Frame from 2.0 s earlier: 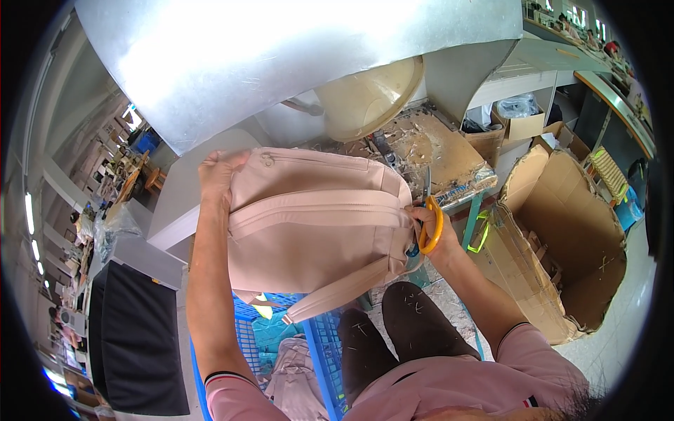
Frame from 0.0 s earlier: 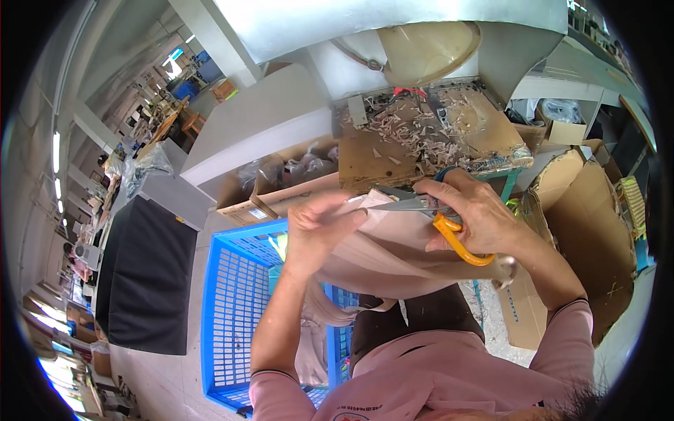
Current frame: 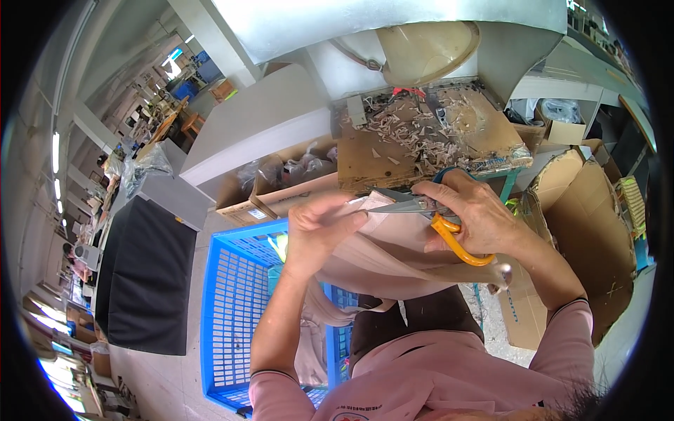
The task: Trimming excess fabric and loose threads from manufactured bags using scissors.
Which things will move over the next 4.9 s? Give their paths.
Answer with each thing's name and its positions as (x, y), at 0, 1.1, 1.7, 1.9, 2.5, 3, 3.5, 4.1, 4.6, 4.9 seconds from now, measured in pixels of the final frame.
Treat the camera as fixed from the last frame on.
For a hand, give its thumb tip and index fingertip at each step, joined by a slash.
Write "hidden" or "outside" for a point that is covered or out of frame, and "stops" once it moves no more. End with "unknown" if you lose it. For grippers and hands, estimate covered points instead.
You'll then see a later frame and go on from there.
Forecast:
pale pink backpack panel with straps and zipper: (388, 250) (396, 257) (418, 248) (419, 242) (431, 235) (430, 235) (423, 241) (414, 217) (411, 195) (414, 196)
scissors with orange handle: (437, 216) (434, 217) (459, 207) (464, 202) (470, 190) (482, 185) (467, 213) (471, 193) (471, 182) (471, 188)
left hand: (362, 219)/(356, 201) (376, 226)/(369, 211) (407, 213)/(400, 202) (409, 207)/(401, 194) (427, 197)/(411, 155) (426, 196)/(417, 158) (406, 203)/(399, 188) (407, 170)/(404, 161) (410, 132)/(406, 129) (415, 154)/(410, 147)
right hand: (430, 247)/(423, 187) (429, 234)/(425, 197) (456, 232)/(456, 196) (462, 226)/(462, 192) (467, 217)/(460, 176) (477, 215)/(474, 176) (459, 242)/(456, 196) (460, 217)/(454, 194) (453, 200)/(458, 178) (458, 203)/(464, 174)

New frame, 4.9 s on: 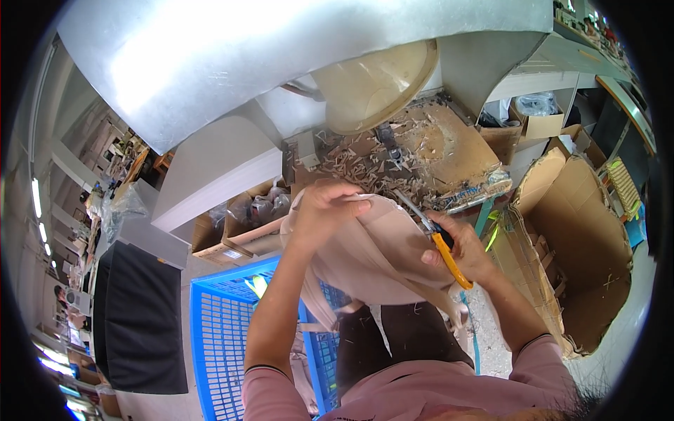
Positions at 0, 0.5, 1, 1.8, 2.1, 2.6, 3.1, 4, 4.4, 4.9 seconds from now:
pale pink backpack panel with straps and zipper: (369, 255) (364, 259) (371, 249) (375, 256) (376, 269) (354, 298) (355, 309) (340, 316) (338, 320) (341, 324)
scissors with orange handle: (435, 235) (424, 237) (442, 219) (456, 234) (458, 260) (431, 276) (445, 295) (414, 312) (435, 295) (461, 293)
left hand: (365, 207)/(360, 199) (358, 220)/(352, 209) (367, 174)/(362, 174) (388, 178)/(384, 176) (343, 218)/(339, 214) (315, 261)/(309, 251) (277, 267)/(272, 258) (272, 279)/(265, 273) (262, 285)/(258, 277) (245, 292)/(242, 284)
right hand: (420, 256)/(426, 217) (415, 264)/(418, 221) (422, 240)/(429, 218) (433, 250)/(442, 230) (445, 283)/(446, 252) (416, 307)/(422, 254) (435, 322)/(434, 287) (405, 334)/(406, 300) (426, 320)/(427, 283) (449, 318)/(444, 289)

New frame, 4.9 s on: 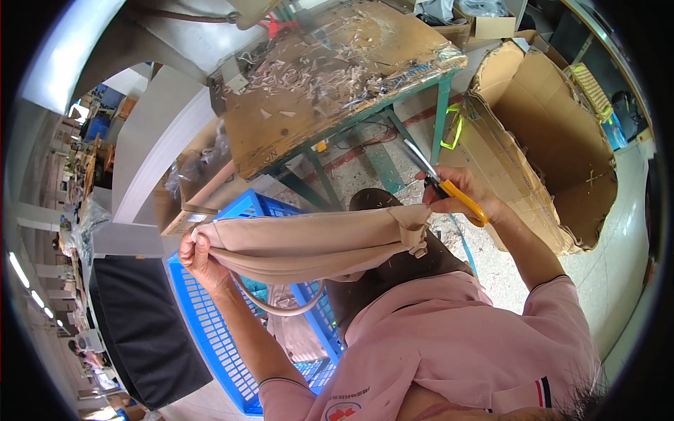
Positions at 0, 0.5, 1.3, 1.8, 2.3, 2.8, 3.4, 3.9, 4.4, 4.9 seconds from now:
pale pink backpack panel with straps and zipper: (311, 245) (314, 244) (297, 252) (221, 292) (335, 273) (328, 250) (322, 173) (347, 159) (357, 159) (348, 163)
scissors with orange handle: (440, 182) (445, 196) (379, 217) (335, 255) (371, 216) (402, 181) (452, 129) (472, 125) (476, 132) (469, 136)
left hand: (200, 241)/(196, 234) (207, 238)/(201, 233) (212, 242)/(208, 237) (226, 335)/(228, 341) (262, 257)/(249, 250) (245, 215)/(242, 208) (234, 125)/(231, 125) (272, 96)/(267, 97) (292, 97)/(284, 94) (260, 117)/(253, 113)
right hand: (433, 213)/(419, 181) (432, 220)/(426, 179) (384, 248)/(370, 208) (341, 308)/(306, 237) (370, 254)/(346, 223) (399, 226)/(374, 190) (436, 165)/(428, 126) (457, 153)/(447, 118) (463, 162)/(454, 129) (455, 166)/(446, 132)

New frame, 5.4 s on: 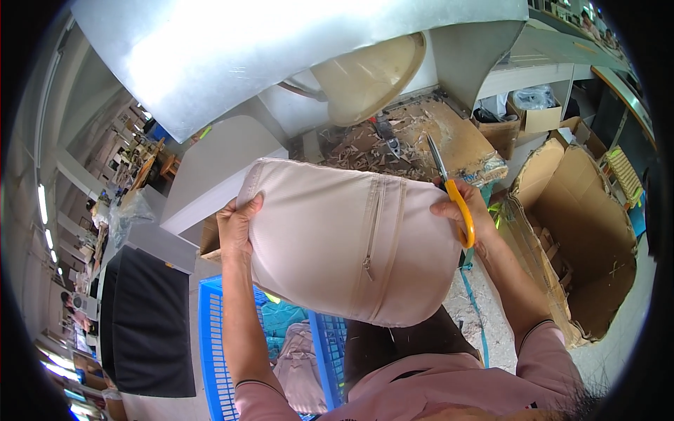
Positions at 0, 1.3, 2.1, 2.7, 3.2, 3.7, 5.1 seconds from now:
pale pink backpack panel with straps and zipper: (348, 240) (364, 225) (350, 246) (311, 305) (347, 266) (383, 239) (382, 229)
scissors with orange handle: (450, 187) (462, 177) (444, 189) (254, 263) (448, 252) (471, 218) (472, 193)
left hand: (263, 197)/(259, 195) (290, 173)/(285, 175) (268, 220)/(256, 215) (383, 280)/(387, 266) (303, 207)/(301, 199) (343, 163)/(339, 162) (334, 158)/(328, 157)
right hand: (433, 212)/(434, 188) (447, 200)/(448, 177) (429, 218)/(427, 186) (281, 262)/(252, 229) (431, 271)/(438, 241) (455, 236)/(463, 215) (458, 217)/(462, 195)

